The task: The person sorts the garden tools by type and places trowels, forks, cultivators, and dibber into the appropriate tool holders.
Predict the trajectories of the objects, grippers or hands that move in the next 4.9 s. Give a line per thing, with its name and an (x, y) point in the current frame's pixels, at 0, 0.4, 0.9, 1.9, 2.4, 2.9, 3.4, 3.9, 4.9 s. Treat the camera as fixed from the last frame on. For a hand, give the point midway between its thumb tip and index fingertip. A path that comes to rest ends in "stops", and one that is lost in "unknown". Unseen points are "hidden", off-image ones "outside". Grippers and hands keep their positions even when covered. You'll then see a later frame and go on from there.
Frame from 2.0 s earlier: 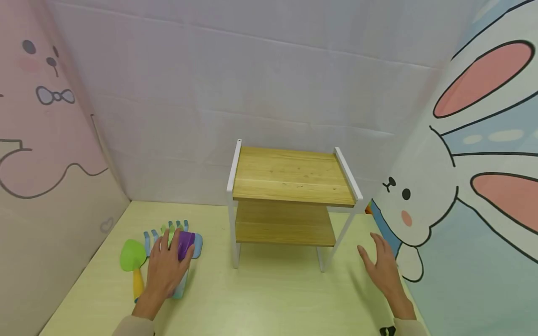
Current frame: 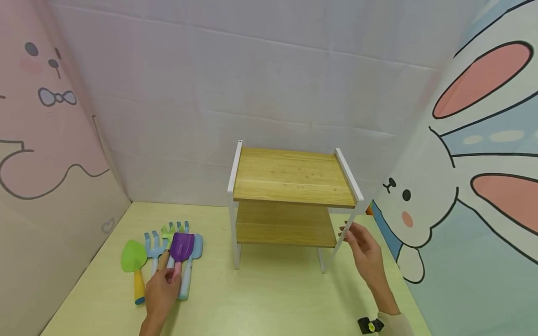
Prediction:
purple trowel with pink handle: (179, 260) (181, 262) (183, 264) (188, 261) (188, 255) (190, 250) (193, 244) (197, 238) (235, 227)
left hand: (175, 270) (177, 273) (181, 272) (186, 271) (187, 267) (189, 263) (193, 259) (195, 254) (231, 246)

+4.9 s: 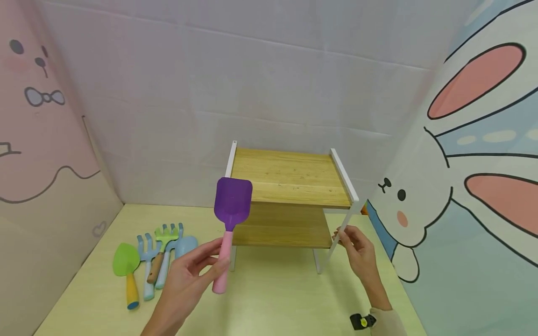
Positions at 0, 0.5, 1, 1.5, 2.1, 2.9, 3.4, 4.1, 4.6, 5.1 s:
purple trowel with pink handle: (230, 231) (248, 220) (262, 206) (279, 193) (290, 186) (299, 176) (306, 175) (312, 170) stops
left hand: (226, 249) (245, 239) (259, 225) (278, 210) (292, 197) (305, 185) (311, 188) (318, 185) (323, 183) (315, 175)

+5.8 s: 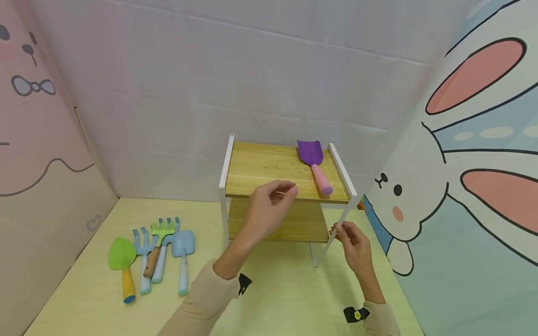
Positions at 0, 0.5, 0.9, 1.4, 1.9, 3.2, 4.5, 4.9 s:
left hand: (296, 188) (279, 201) (267, 211) (252, 225) (232, 238) (188, 263) (181, 273) (183, 273)

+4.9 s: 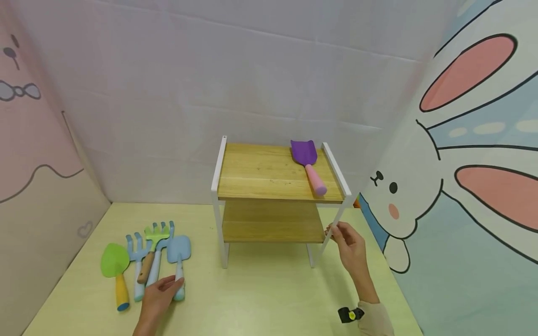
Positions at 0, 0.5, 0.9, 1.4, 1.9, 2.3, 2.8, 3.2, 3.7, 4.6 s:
light blue trowel: (180, 265) (181, 267) (184, 268) (186, 264) (189, 259) (188, 256) (188, 253) (195, 254) (214, 248) (246, 217)
left hand: (178, 278) (180, 281) (183, 283) (184, 281) (187, 279) (187, 278) (187, 278) (194, 276) (209, 271) (238, 246)

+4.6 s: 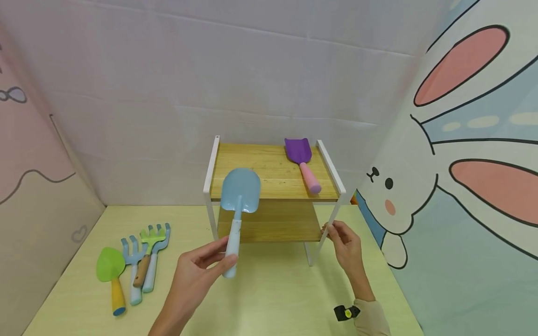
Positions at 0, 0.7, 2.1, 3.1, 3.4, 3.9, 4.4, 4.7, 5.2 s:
light blue trowel: (237, 218) (252, 191) (267, 173) (273, 169) stops
left hand: (232, 247) (249, 219) (273, 185) (277, 176) (275, 175) (275, 172) (276, 172) (274, 172) (269, 178)

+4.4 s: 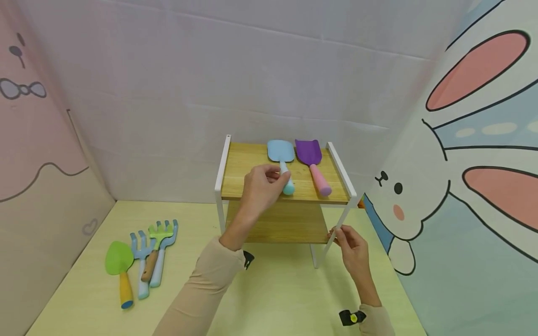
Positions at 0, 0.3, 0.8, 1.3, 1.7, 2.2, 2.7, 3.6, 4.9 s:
left hand: (285, 172) (283, 172) (278, 178) (274, 186) (268, 195) (263, 210) (254, 225) (231, 239) (192, 254)

